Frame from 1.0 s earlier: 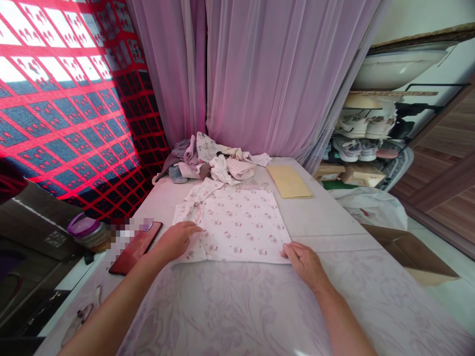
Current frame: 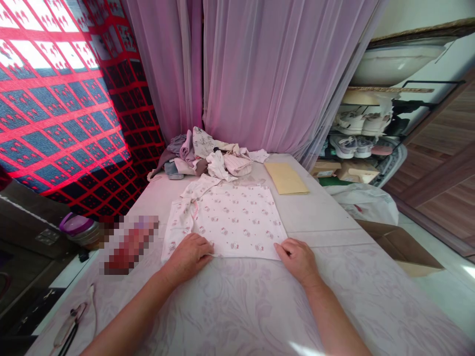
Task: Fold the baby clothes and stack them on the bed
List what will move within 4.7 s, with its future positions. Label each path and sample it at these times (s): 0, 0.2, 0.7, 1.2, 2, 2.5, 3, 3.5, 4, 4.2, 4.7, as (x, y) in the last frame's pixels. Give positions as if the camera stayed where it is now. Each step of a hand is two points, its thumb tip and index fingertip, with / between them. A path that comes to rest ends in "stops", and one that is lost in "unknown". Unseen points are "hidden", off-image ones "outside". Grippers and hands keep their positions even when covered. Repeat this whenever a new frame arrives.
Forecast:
left hand: (212, 257)/(212, 258) (211, 258)/(209, 263) (227, 256)/(227, 258) (229, 260)/(230, 261) (216, 232)/(219, 232) (203, 185)/(198, 179) (203, 186)/(200, 182) (201, 182)/(198, 175) (219, 196)/(221, 193) stops
right hand: (277, 243)/(286, 260) (276, 244)/(286, 260) (255, 254)/(253, 254) (255, 257)/(254, 263) (265, 237)/(262, 245) (270, 191)/(268, 187) (265, 189)/(265, 187) (268, 187)/(268, 183) (240, 198)/(243, 191) (248, 197)/(252, 190) (254, 198)/(257, 191)

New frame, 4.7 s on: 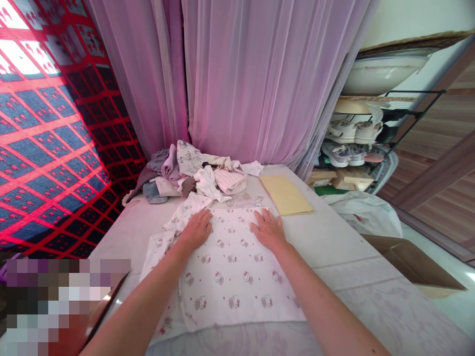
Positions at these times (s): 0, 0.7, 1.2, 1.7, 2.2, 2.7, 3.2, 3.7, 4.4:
left hand: (210, 223)/(213, 217) (224, 277)/(222, 255) (225, 281)/(220, 257) (228, 285)/(219, 256) unknown
right hand: (253, 222)/(256, 212) (268, 262)/(266, 244) (263, 276)/(262, 257) (264, 276)/(262, 259) (265, 276)/(261, 260) (266, 276)/(262, 261) (266, 276)/(262, 261) (267, 277)/(262, 262) (274, 276)/(268, 266)

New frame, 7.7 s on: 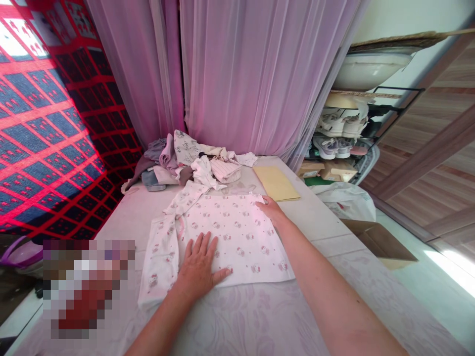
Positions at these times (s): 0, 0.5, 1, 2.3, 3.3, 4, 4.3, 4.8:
left hand: (228, 270)/(215, 240) (228, 270)/(216, 241) (196, 218)/(193, 208) (217, 257)/(212, 238) (217, 260)/(213, 241) stops
right hand: (256, 204)/(259, 198) (260, 199)/(265, 195) (260, 196)/(257, 193) (247, 234)/(248, 222) (253, 246)/(252, 236) unknown

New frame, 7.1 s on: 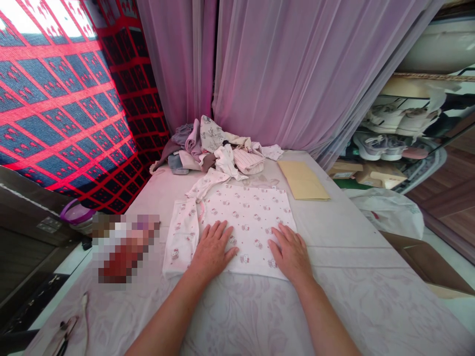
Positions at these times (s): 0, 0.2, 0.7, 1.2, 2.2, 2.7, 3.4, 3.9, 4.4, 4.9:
left hand: (235, 248)/(232, 229) (236, 248)/(232, 229) (236, 248)/(233, 229) (234, 246)/(232, 229) (179, 218)/(178, 213) (188, 196)/(187, 192) (178, 233)/(176, 225) (176, 244)/(177, 232) (171, 242)/(172, 227) (169, 266)/(177, 257)

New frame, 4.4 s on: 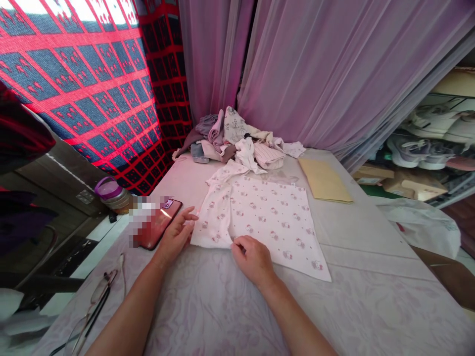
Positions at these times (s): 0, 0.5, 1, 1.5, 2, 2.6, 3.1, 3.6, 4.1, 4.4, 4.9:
left hand: (194, 221)/(194, 208) (190, 242)/(197, 235) (189, 245)/(198, 231) (198, 232)/(198, 219) (198, 230)/(200, 219) (200, 236)/(203, 223) (199, 240)/(204, 234) (201, 243)/(201, 247) (199, 229)/(190, 243) (194, 221)/(194, 218) (200, 207)/(197, 211)
right hand: (236, 245)/(235, 253) (235, 218)/(233, 217) (223, 191)/(225, 185) (234, 188)/(235, 179) (235, 240)/(230, 225) (234, 246)/(227, 247) (231, 246)/(227, 250) (230, 248)/(229, 256) stops

